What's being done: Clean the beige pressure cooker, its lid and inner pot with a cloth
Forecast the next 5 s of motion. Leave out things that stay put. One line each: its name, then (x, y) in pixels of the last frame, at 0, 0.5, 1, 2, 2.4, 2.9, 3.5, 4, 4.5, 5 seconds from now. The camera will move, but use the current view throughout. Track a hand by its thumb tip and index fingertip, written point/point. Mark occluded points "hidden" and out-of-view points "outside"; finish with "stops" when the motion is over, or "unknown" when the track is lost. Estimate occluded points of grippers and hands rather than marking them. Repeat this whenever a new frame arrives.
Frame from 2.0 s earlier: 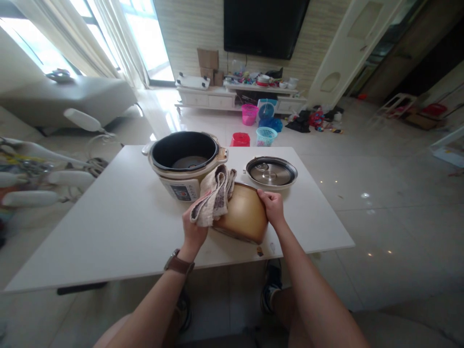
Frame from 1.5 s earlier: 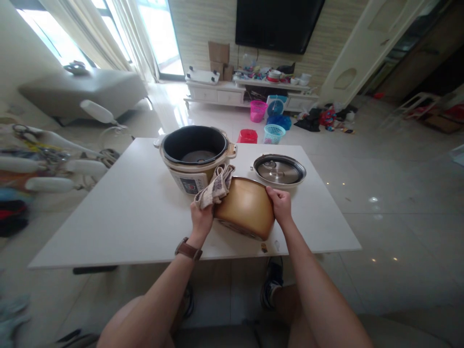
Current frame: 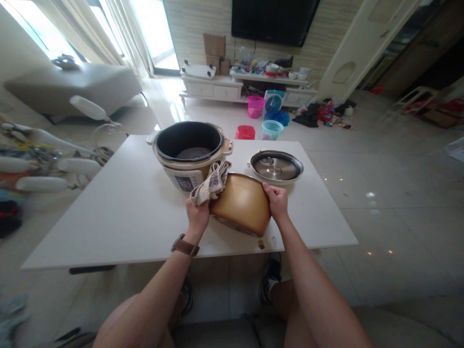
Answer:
beige and brown cloth: (210, 184) (211, 183) (211, 183) (217, 185) (208, 190) (233, 196) (205, 188) (228, 192) (204, 187) (228, 195)
left hand: (210, 193)/(210, 188) (210, 194)/(210, 189) (211, 193)/(211, 188) (214, 198)/(217, 194) (211, 194)/(210, 191) (228, 205)/(233, 193) (209, 193)/(206, 188) (222, 202)/(225, 191) (206, 192)/(204, 186) (223, 206)/(228, 194)

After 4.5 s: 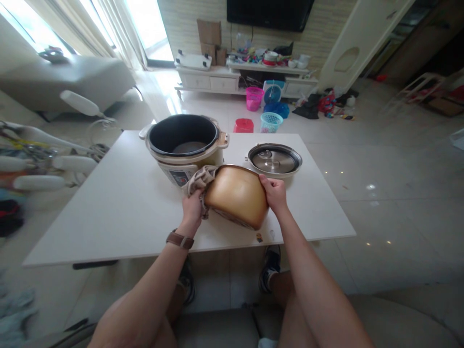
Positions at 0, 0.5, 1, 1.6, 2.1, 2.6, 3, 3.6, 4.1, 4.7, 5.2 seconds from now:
beige and brown cloth: (200, 182) (224, 189) (200, 181) (221, 188) (201, 178) (212, 179) (217, 182) (203, 180) (206, 178) stops
left hand: (203, 187)/(201, 181) (219, 201)/(223, 188) (203, 186)/(201, 181) (215, 199)/(219, 187) (200, 187)/(199, 181) (208, 189)/(209, 182) (210, 194)/(214, 184) (204, 188)/(203, 183) (203, 187)/(204, 183) (202, 189)/(203, 183) (200, 190)/(203, 189)

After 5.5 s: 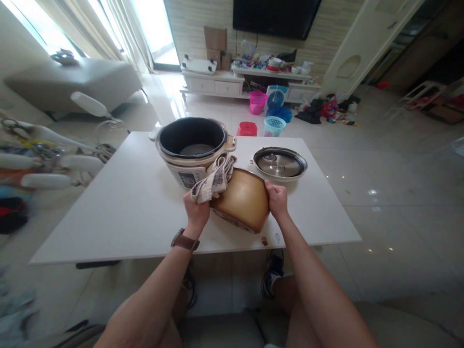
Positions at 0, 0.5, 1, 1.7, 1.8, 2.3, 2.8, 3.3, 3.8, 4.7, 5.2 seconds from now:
golden inner pot: (240, 199) (241, 199) (246, 202) (246, 199) (246, 199) (249, 200) (246, 200) (245, 200) (243, 200) (251, 199) (251, 199)
beige and brown cloth: (215, 179) (214, 179) (224, 183) (219, 179) (218, 179) (223, 182) (210, 183) (224, 183) (208, 181) (228, 182) (227, 181)
left hand: (208, 191)/(210, 190) (208, 190)/(211, 187) (217, 196)/(221, 183) (215, 191)/(217, 190) (214, 190)/(217, 190) (217, 195)/(221, 185) (213, 188)/(211, 182) (218, 195)/(221, 185) (209, 186)/(207, 181) (223, 196)/(226, 184) (219, 194)/(224, 184)
right hand: (265, 179)/(275, 196) (266, 179)/(275, 196) (265, 178)/(276, 194) (268, 178)/(278, 194) (270, 178)/(277, 193) (276, 175)/(284, 193) (277, 175)/(284, 194) (274, 175)/(280, 194) (274, 176)/(280, 194) (279, 174)/(282, 190) (274, 176)/(281, 193)

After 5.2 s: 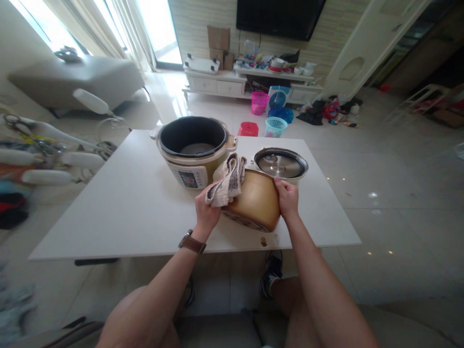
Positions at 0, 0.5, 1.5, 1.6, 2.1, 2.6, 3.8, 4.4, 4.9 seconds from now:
beige and brown cloth: (227, 181) (219, 180) (230, 182) (230, 182) (214, 182) (222, 184) (206, 182) (214, 180) (219, 179)
left hand: (219, 194)/(224, 184) (219, 188)/(218, 183) (225, 195)/(228, 183) (224, 196)/(227, 184) (215, 189)/(214, 185) (217, 195)/(220, 186) (209, 188)/(207, 183) (214, 189)/(214, 183) (212, 191)/(216, 183)

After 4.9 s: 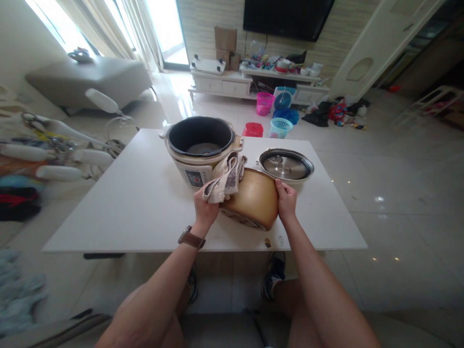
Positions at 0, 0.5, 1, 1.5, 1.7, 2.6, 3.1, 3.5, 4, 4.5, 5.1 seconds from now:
beige and brown cloth: (225, 179) (223, 177) (221, 176) (212, 179) (213, 181) (231, 181) (214, 182) (218, 180) (221, 179) (215, 182) (220, 185)
left hand: (218, 190)/(222, 182) (219, 189)/(221, 186) (217, 187)/(220, 185) (214, 185)/(211, 180) (216, 187)/(213, 183) (223, 191)/(227, 182) (218, 187)/(216, 183) (219, 186)/(218, 181) (218, 187)/(219, 181) (217, 188)/(215, 183) (223, 189)/(221, 184)
right hand: (276, 179)/(280, 195) (277, 179)/(280, 195) (276, 179)/(280, 195) (277, 179)/(281, 195) (280, 178)/(284, 194) (284, 177)/(287, 196) (285, 180)/(288, 195) (285, 179)/(287, 195) (286, 180)/(288, 194) (294, 176)/(286, 188) (290, 176)/(295, 194)

